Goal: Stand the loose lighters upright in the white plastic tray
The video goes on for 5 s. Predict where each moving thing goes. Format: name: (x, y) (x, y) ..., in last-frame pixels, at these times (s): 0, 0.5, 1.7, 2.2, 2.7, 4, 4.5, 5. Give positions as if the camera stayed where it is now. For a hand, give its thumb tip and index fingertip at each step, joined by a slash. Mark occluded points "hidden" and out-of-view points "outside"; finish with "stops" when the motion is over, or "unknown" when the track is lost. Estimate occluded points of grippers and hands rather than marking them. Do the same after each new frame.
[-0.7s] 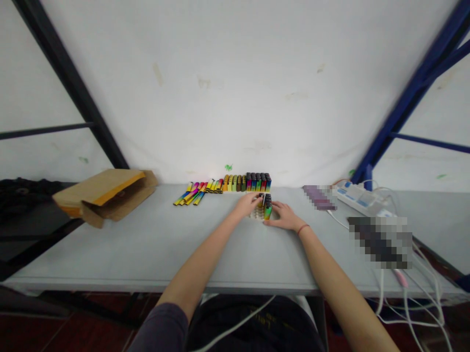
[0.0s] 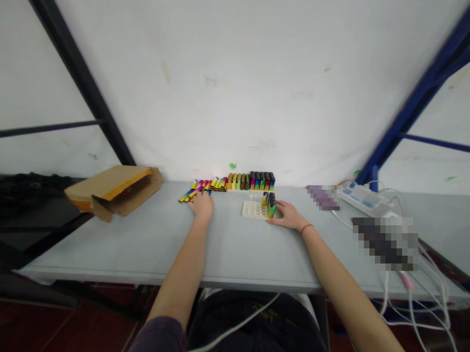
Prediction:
blue and yellow lighter: (203, 197) (226, 193) (230, 196) (232, 198) (239, 197) (265, 200) stops
green and yellow lighter: (196, 196) (196, 196) (196, 196) (196, 196) (196, 196) hidden (216, 201) (220, 198)
blue and yellow lighter: (185, 197) (185, 197) (185, 197) (185, 197) (185, 197) hidden hidden (201, 199)
left hand: (212, 196)/(209, 199) (223, 188)/(226, 193) (227, 187)/(232, 196) (228, 189)/(233, 197) (240, 186)/(242, 189) (202, 189)/(202, 184) (213, 205)/(211, 197) (226, 203)/(226, 198)

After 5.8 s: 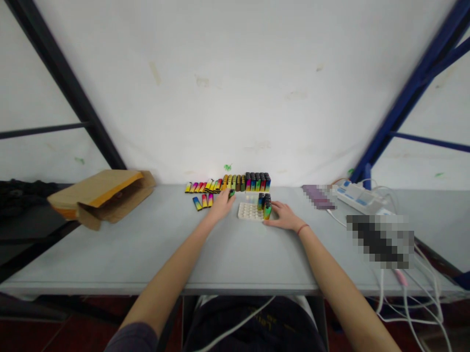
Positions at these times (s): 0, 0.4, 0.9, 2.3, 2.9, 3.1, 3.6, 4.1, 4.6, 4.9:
green and yellow lighter: (231, 195) (226, 202) (225, 204) (245, 198) (259, 205) stops
purple and yellow lighter: (210, 200) (210, 200) (210, 200) (210, 200) (210, 200) (210, 200) (210, 200) (220, 201) (226, 197) (224, 199)
left hand: (234, 197)/(233, 195) (232, 192)/(228, 193) (222, 192)/(227, 197) (251, 199)/(251, 195) (263, 206)/(259, 199) (262, 206)/(259, 199) (251, 201)/(252, 195) (223, 202)/(223, 202) (225, 191)/(228, 193) (222, 185)/(228, 194)

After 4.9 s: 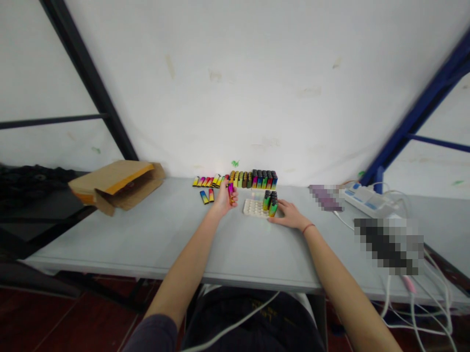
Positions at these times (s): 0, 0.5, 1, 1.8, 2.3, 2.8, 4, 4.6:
purple and yellow lighter: (231, 194) (229, 191) (230, 193) (256, 196) (265, 205) stops
red and yellow lighter: (211, 196) (211, 196) (211, 196) (211, 196) (211, 196) (211, 196) (234, 195) (237, 199)
left hand: (229, 180)/(235, 189) (228, 182)/(230, 190) (228, 182)/(231, 190) (260, 196)/(259, 194) (268, 209)/(267, 199) (269, 208)/(269, 202) (235, 188)/(236, 189) (236, 185)/(240, 193)

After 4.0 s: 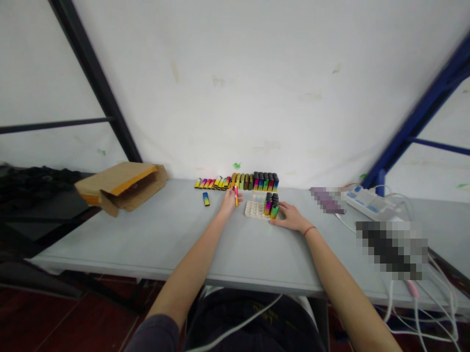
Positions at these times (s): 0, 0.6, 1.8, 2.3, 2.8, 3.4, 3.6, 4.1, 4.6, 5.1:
red and yellow lighter: (236, 197) (238, 200) (237, 199) (267, 207) (268, 209) stops
blue and yellow lighter: (206, 198) (206, 198) (206, 198) (206, 198) (206, 198) (206, 196) (208, 196) (228, 195) (236, 197) (233, 195)
left hand: (237, 190)/(237, 191) (237, 187)/(242, 195) (236, 185)/(237, 192) (270, 208)/(270, 205) (269, 210)/(269, 204) (211, 194)/(206, 193) (211, 198)/(209, 195) (235, 191)/(229, 189) (234, 184)/(238, 190) (234, 183)/(234, 190)

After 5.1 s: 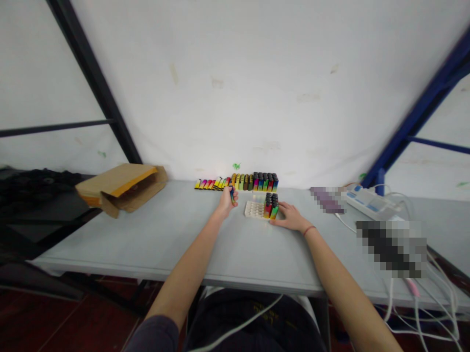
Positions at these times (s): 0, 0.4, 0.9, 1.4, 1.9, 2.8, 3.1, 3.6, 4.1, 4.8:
blue and yellow lighter: (233, 196) (231, 194) (246, 197) (256, 197) (260, 202) stops
orange-yellow lighter: (198, 185) (198, 185) hidden hidden hidden hidden (196, 185) (190, 198) (212, 196) (209, 198)
purple and yellow lighter: (203, 185) (203, 185) (203, 185) (203, 185) (203, 185) (202, 183) (202, 183) (197, 196) (218, 195) (217, 197)
pink and yellow lighter: (207, 185) (207, 185) (207, 185) (207, 185) (207, 185) (204, 183) (207, 182) (202, 196) (224, 195) (222, 197)
red and yellow lighter: (211, 185) (211, 185) (211, 185) (211, 185) (211, 185) (210, 184) (211, 184) (206, 198) (228, 197) (227, 198)
left hand: (233, 184)/(233, 190) (230, 183)/(231, 188) (250, 194)/(247, 192) (255, 191)/(257, 190) (261, 200)/(263, 199) (207, 188)/(209, 184) (210, 187)/(213, 184) (201, 205)/(206, 198) (227, 202)/(230, 196) (208, 201)/(208, 204)

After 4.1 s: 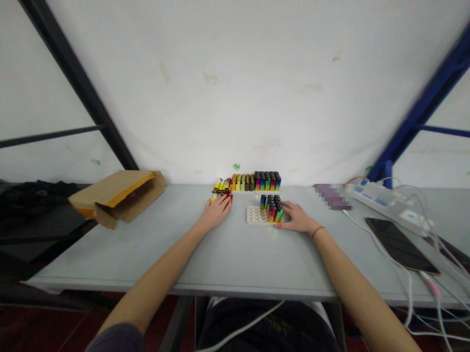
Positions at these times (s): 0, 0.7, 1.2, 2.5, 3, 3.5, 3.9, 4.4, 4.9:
orange-yellow lighter: (213, 199) (209, 202) (242, 187) (237, 199) (240, 200) (235, 199) (248, 204) (262, 204) (263, 206)
left hand: (229, 205)/(231, 198) (209, 205)/(209, 208) (250, 181)/(247, 186) (233, 185)/(237, 193) (233, 184)/(241, 195) (231, 192)/(235, 199) (247, 190)/(248, 192) (266, 205)/(266, 199) (265, 206)/(266, 200)

